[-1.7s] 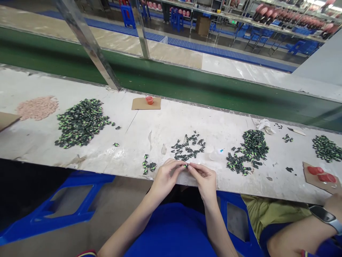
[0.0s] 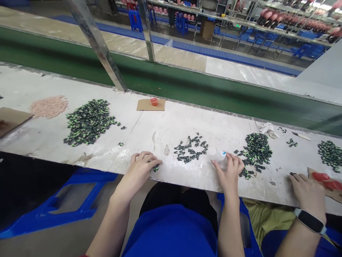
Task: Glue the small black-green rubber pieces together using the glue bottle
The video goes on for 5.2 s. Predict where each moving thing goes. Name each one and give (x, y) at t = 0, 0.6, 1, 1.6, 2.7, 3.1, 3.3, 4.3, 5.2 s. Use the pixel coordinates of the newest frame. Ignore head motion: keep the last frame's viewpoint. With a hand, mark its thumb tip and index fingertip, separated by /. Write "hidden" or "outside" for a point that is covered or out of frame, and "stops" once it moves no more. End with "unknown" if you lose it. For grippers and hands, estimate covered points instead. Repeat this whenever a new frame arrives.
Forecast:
clear glue bottle with blue tip: (220, 156) (220, 168) (198, 171) (196, 169) (223, 160) (219, 159) stops
black-green rubber piece: hidden (182, 169) (177, 168) (178, 167) (177, 167) (177, 167) (179, 167) (186, 165) (192, 173)
small black rubber piece: hidden hidden hidden hidden hidden (181, 153) (188, 160) (187, 165) (193, 173)
left hand: (146, 165)/(162, 164) (173, 168)/(182, 174) (176, 170)/(177, 165) (175, 167)/(176, 166) (175, 153)/(177, 154) (180, 154)/(182, 157) (184, 161)/(187, 164) (184, 168)/(185, 167) (186, 171)/(193, 172)
right hand: (213, 160)/(222, 154) (220, 167)/(219, 165) (195, 167)/(197, 173) (194, 165)/(196, 174) (216, 161)/(228, 160) (205, 166)/(216, 161) (187, 165)/(186, 163) (187, 168)/(189, 164) (191, 174)/(193, 170)

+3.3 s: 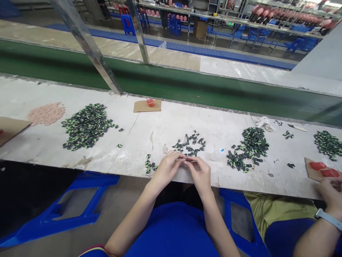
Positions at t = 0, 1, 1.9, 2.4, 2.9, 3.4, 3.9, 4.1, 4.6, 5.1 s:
clear glue bottle with blue tip: (216, 153) (216, 153) (216, 153) (216, 153) (213, 159) (200, 166) (196, 167) (197, 167) (197, 167) (219, 155)
black-green rubber piece: (177, 164) (185, 162) (190, 169) (231, 161) hidden hidden hidden hidden hidden hidden
black-green rubber piece: hidden hidden hidden hidden (173, 161) (179, 165) stops
small black rubber piece: (186, 157) (185, 161) (191, 168) hidden hidden hidden hidden hidden hidden hidden
left hand: (182, 158)/(186, 161) (183, 165)/(183, 164) (184, 168)/(191, 168) (150, 154)/(148, 152) (172, 161)/(174, 161) (176, 165)/(179, 162) (177, 165)/(178, 163) (176, 165)/(178, 163) (177, 165)/(179, 162) (174, 156)/(175, 156)
right hand: (185, 161)/(184, 160) (185, 164)/(187, 161) (189, 170)/(191, 166) (232, 161)/(235, 159) (205, 162)/(212, 159) (197, 166)/(200, 168) (195, 165)/(198, 170) (196, 164)/(198, 170) (198, 164)/(201, 172) (213, 156)/(227, 158)

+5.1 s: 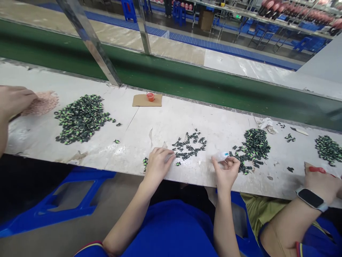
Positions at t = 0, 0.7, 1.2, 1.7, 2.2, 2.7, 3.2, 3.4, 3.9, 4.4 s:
clear glue bottle with blue tip: (220, 156) (217, 157) (217, 157) (217, 157) (217, 157) (217, 157) (217, 157) (217, 157) (218, 165) (197, 169)
black-green rubber piece: (178, 164) (178, 164) (183, 163) (186, 163) (186, 166) (191, 169) hidden hidden hidden hidden
small black rubber piece: hidden (188, 160) (185, 162) (186, 162) (187, 166) (191, 169) hidden hidden hidden hidden
left hand: (174, 155)/(174, 154) (182, 164)/(184, 160) (178, 163)/(183, 162) (183, 166)/(185, 162) (186, 168)/(185, 159) (189, 171)/(186, 162) (155, 165)/(156, 167) (156, 162)/(160, 167) (180, 168)/(178, 167) (175, 167)/(176, 164)
right hand: (214, 157)/(228, 159) (190, 162)/(187, 162) (187, 165)/(185, 163) (188, 166)/(188, 164) (189, 170)/(187, 168) (192, 172)/(190, 170) (217, 162)/(225, 156) (213, 159)/(220, 158) (217, 166)/(215, 161) (195, 167)/(196, 173)

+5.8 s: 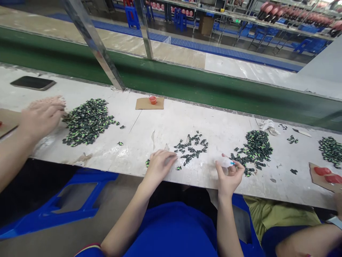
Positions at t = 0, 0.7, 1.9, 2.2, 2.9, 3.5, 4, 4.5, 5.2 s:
clear glue bottle with blue tip: (226, 162) (218, 154) (218, 154) (218, 154) (218, 154) (218, 154) (218, 154) (218, 167) (202, 173)
black-green rubber piece: (178, 168) (178, 168) (186, 168) (187, 170) (192, 174) (236, 166) hidden hidden hidden
left hand: (176, 158)/(178, 157) (181, 161)/(185, 163) (183, 170)/(186, 167) (184, 172)/(187, 172) (185, 171)/(194, 174) (163, 162)/(166, 153) (154, 161)/(158, 162) (182, 166)/(183, 169) (178, 167)/(179, 167)
right hand: (218, 161)/(231, 162) (200, 164)/(212, 158) (188, 171)/(186, 172) (191, 174)/(188, 174) (191, 176)/(196, 173) (236, 168)/(236, 167) (216, 156)/(223, 152) (211, 168)/(216, 162) (198, 170)/(200, 176)

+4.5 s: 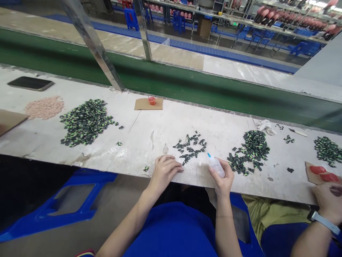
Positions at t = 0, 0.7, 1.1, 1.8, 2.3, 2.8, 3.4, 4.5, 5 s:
clear glue bottle with blue tip: (216, 166) (200, 172) (197, 171) (199, 171) (220, 156) (217, 156) stops
black-green rubber piece: (182, 168) (179, 167) (179, 167) (179, 167) (178, 167) (178, 167) (179, 166) (186, 170) (229, 165)
left hand: (180, 166)/(181, 168) (176, 167)/(178, 167) (177, 166)/(177, 167) (176, 167)/(177, 167) (177, 157)/(179, 157) (183, 160)/(187, 162) (175, 166)/(179, 165) (184, 173)/(187, 171) (163, 159)/(164, 160)
right hand: (209, 167)/(214, 161) (196, 169)/(199, 176) (194, 168)/(198, 178) (196, 168)/(201, 179) (213, 159)/(225, 159) (189, 168)/(190, 163) (186, 166)/(184, 166) (188, 173)/(186, 173) (231, 166)/(230, 165)

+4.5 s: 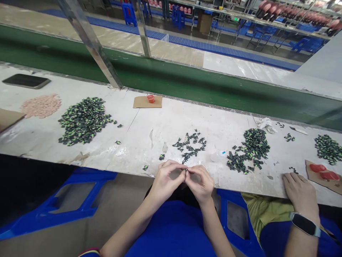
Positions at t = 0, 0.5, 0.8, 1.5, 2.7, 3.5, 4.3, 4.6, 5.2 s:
clear glue bottle with blue tip: (216, 155) (216, 155) (216, 155) (209, 166) (194, 168) (216, 152) stops
black-green rubber piece: (186, 169) (229, 163) hidden hidden hidden hidden hidden hidden hidden
black-green rubber piece: hidden hidden hidden (175, 166) (176, 165) hidden (176, 165) (178, 163) (183, 165)
small black rubber piece: hidden hidden hidden hidden hidden hidden (192, 159) (187, 162) (184, 165)
left hand: (184, 171)/(187, 170) (163, 158)/(164, 158) (161, 158)/(164, 161) (175, 169)/(177, 163) (175, 165)/(174, 162) (183, 161)/(184, 164) (175, 165)/(179, 162) (176, 163)/(180, 163) (180, 165)/(184, 165)
right hand: (188, 172)/(186, 172) (231, 165)/(230, 164) (214, 157)/(222, 154) (205, 165)/(206, 163) (193, 164)/(196, 175) (209, 153)/(222, 151) (194, 160)/(192, 161) (188, 162)/(186, 162) (185, 165)/(184, 165)

